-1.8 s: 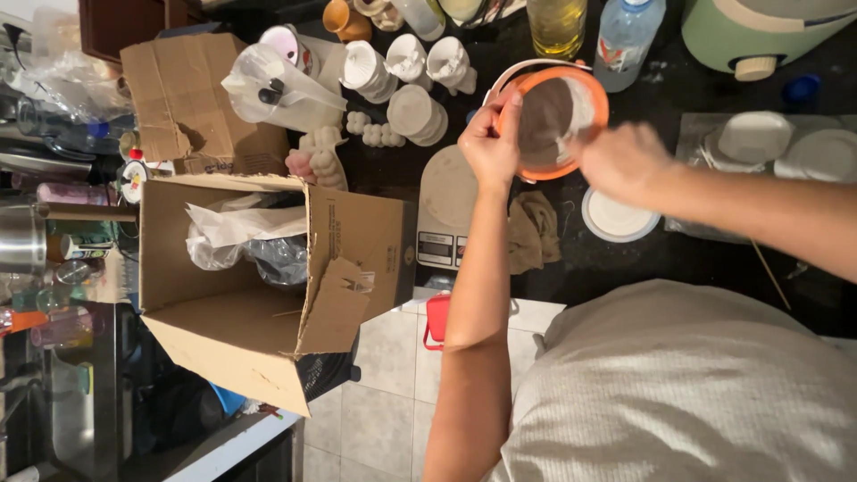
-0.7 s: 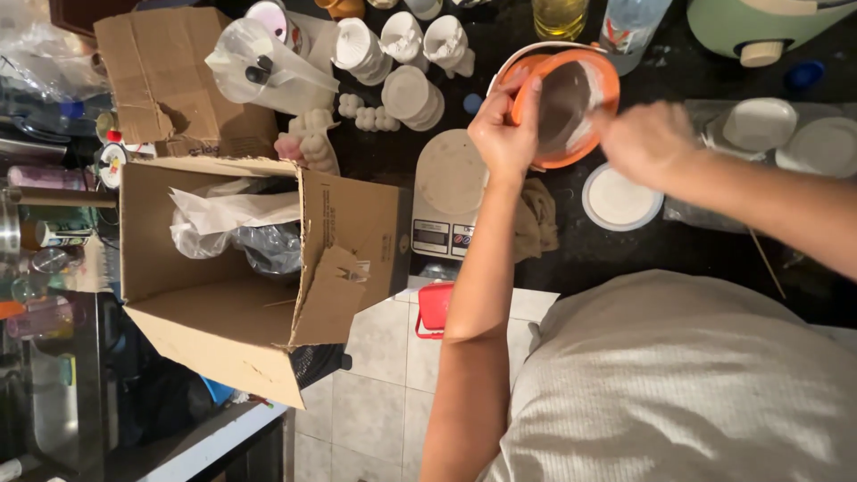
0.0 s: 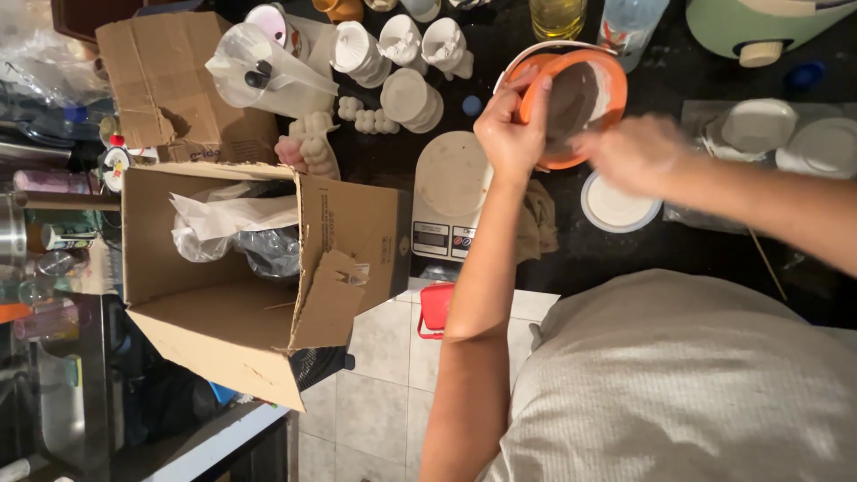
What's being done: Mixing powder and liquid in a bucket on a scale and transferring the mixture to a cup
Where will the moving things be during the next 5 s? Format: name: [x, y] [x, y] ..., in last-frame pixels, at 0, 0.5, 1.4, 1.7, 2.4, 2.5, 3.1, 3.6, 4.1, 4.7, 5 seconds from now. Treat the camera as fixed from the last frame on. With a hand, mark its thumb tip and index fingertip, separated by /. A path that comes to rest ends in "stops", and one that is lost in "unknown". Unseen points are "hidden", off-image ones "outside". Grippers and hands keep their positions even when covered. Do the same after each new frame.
orange plastic bucket: [570, 107] [574, 101] [554, 108] [551, 108] [556, 103] [559, 99] [544, 99] [544, 104] [545, 106] [550, 110] [552, 110]
blue-handled spoon: [573, 145] [570, 141] [564, 133] [574, 120] [569, 134] [568, 131] [566, 113] [564, 96] [551, 146] [556, 134] [557, 121]
left hand: [543, 81]/[528, 123] [549, 81]/[540, 97] [514, 87]/[505, 129] [516, 88]/[506, 128] [513, 75]/[497, 121] [523, 64]/[498, 112] [494, 74]/[489, 119] [493, 81]/[485, 122] [499, 85]/[493, 124] [505, 86]/[500, 125] [507, 85]/[501, 124]
right hand: [601, 143]/[575, 138] [619, 113]/[595, 74] [572, 129]/[563, 116] [590, 131]/[568, 118] [600, 141]/[561, 121] [592, 124]/[551, 114] [581, 110]/[573, 111] [568, 115]/[561, 105] [573, 159]/[554, 136] [564, 158]/[566, 166] [559, 144]/[552, 138]

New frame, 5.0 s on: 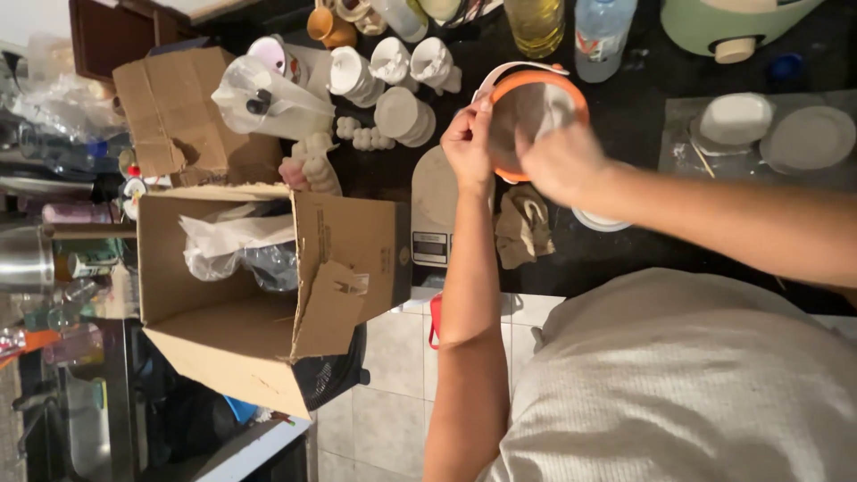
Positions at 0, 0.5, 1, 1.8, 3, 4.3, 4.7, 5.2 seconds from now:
orange plastic bucket: [534, 120] [538, 127] [541, 124] [552, 120] [553, 123] [530, 132] [533, 117] [531, 107]
blue-handled spoon: [541, 131] [540, 112] [556, 141] [575, 138] [562, 141] [657, 223] [690, 179] [560, 116]
left hand: [490, 100]/[487, 137] [504, 104]/[497, 140] [508, 97]/[499, 133] [529, 100]/[519, 136] [512, 113]/[509, 153] [477, 120]/[482, 164] [478, 110]/[485, 155] [508, 188]/[503, 181]
right hand: [544, 152]/[538, 147] [571, 133]/[553, 122] [582, 154]/[571, 148] [577, 149]/[589, 157] [569, 136]/[573, 148] [689, 241]/[690, 238] [723, 190]/[719, 198] [609, 124]/[605, 95]

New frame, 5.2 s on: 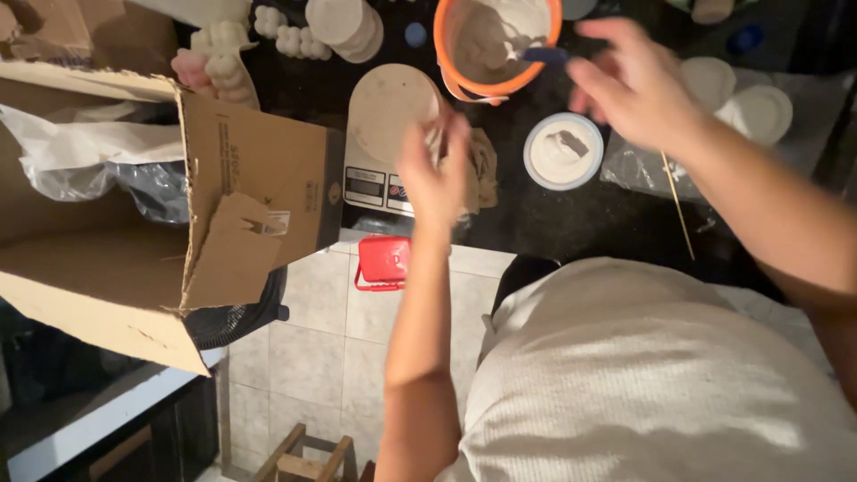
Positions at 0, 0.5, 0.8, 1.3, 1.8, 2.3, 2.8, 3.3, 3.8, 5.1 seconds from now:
orange plastic bucket: [497, 36] [497, 36] [497, 36] [497, 36] [497, 36] [497, 36] [497, 40] [516, 59] [506, 48] [489, 61]
blue-handled spoon: [528, 54] [528, 54] [528, 54] [528, 54] [528, 54] [528, 54] [522, 30] [541, 88] [527, 63] [622, 192]
left hand: [462, 133]/[457, 125] [588, 184]/[542, 121] [586, 183]/[539, 120] [586, 180]/[541, 122] [586, 176]/[541, 120] [501, 151]/[477, 119] [469, 82]/[465, 101] [485, 107]/[477, 117] [477, 110]/[473, 117] [463, 99]/[462, 113]
right hand: [581, 74]/[582, 39] [569, 190]/[591, 125] [565, 190]/[585, 123] [566, 190]/[587, 124] [564, 187]/[588, 122] [605, 130]/[621, 66] [517, 38]/[509, 22] [548, 83]/[540, 77] [552, 74]/[543, 60] [657, 221]/[648, 210]

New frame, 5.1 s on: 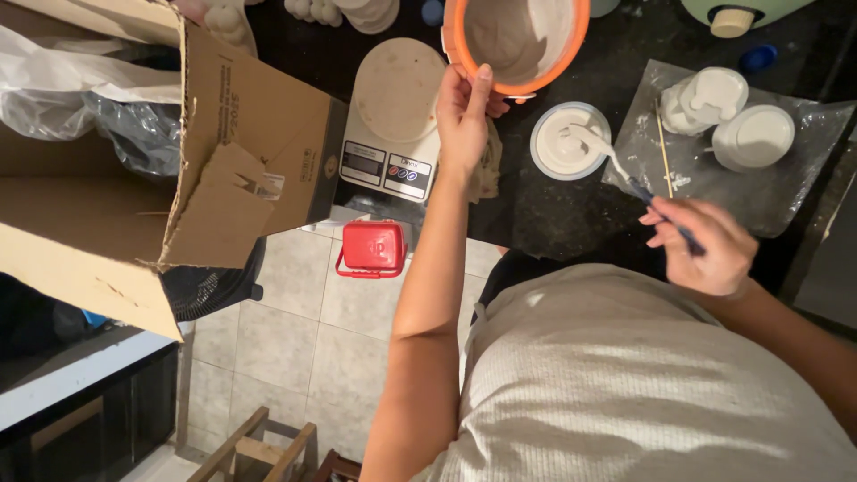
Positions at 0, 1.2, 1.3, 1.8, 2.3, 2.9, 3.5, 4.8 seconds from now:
blue-handled spoon: [633, 185] [565, 36] stops
left hand: [483, 70]/[480, 86] [597, 176]/[557, 94] [600, 172]/[559, 94] [601, 170]/[562, 97] [601, 171]/[563, 98] [536, 160]/[527, 107] [521, 158]/[539, 117] [598, 183]/[544, 104]
right hand: [665, 218]/[658, 205] [568, 174]/[608, 106] [566, 171]/[607, 105] [571, 175]/[609, 112] [573, 177]/[608, 115] [623, 158]/[639, 97] [628, 97]/[583, 91] [631, 91]/[566, 101]

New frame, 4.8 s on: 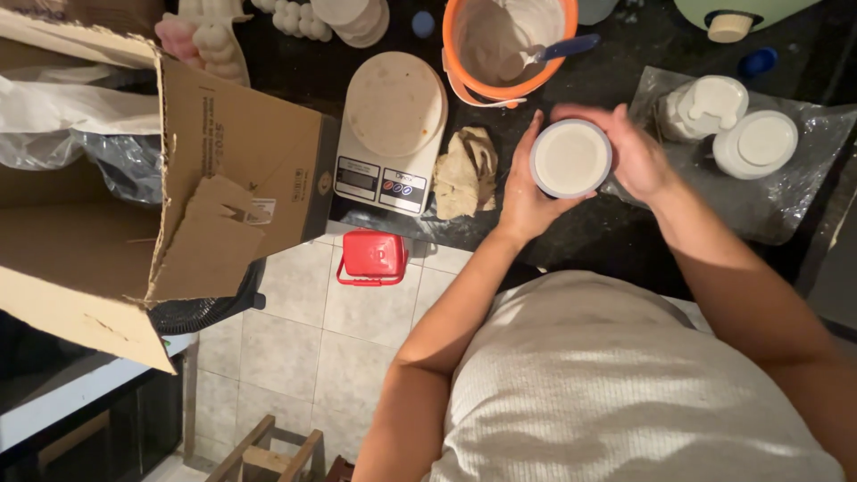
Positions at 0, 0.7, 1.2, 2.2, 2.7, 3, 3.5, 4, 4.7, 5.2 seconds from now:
round cup with pale blue rim: [572, 159] [571, 158] [557, 167] [554, 156] stops
left hand: [594, 197]/[535, 119] [584, 195]/[531, 116] [581, 205]/[509, 133] [546, 196]/[523, 110] [569, 194]/[526, 116] [568, 192]/[527, 115] [568, 195]/[526, 118] [565, 195]/[509, 117] [576, 201]/[516, 120] [501, 185]/[502, 155]
right hand: [623, 105]/[558, 115] [616, 105]/[556, 120] [616, 112]/[557, 112] [620, 154]/[586, 133] [561, 198]/[583, 127] [556, 191]/[580, 115] [549, 187]/[578, 124] [546, 188]/[585, 117] [539, 195]/[584, 116] [613, 152]/[597, 123]

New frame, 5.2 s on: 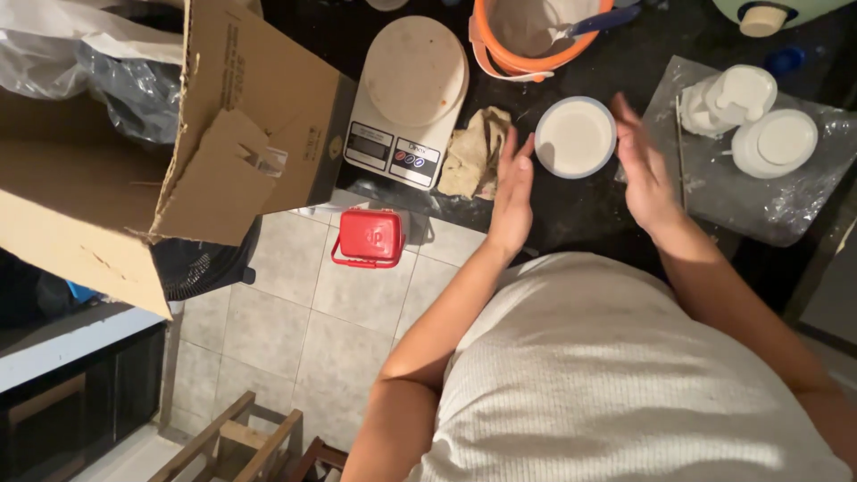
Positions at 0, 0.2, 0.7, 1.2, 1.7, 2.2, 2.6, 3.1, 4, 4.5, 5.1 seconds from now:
round cup with pale blue rim: [576, 138] [576, 138] [576, 138] [575, 135] [576, 138] [595, 137] stops
left hand: [520, 161]/[522, 132] [514, 154]/[527, 126] [521, 134]/[540, 115] [520, 159]/[528, 135] [521, 181]/[530, 151] [591, 190]/[543, 104] [616, 175]/[581, 97] [613, 172]/[580, 97] stops
right hand: [636, 136]/[621, 107] [643, 125]/[618, 100] [630, 93]/[590, 97] [648, 128]/[612, 115] [627, 86]/[572, 96] [605, 184]/[635, 104] [594, 173]/[629, 101] [591, 169]/[626, 97] [585, 170]/[622, 98] [621, 181]/[651, 127] [661, 210]/[667, 217]

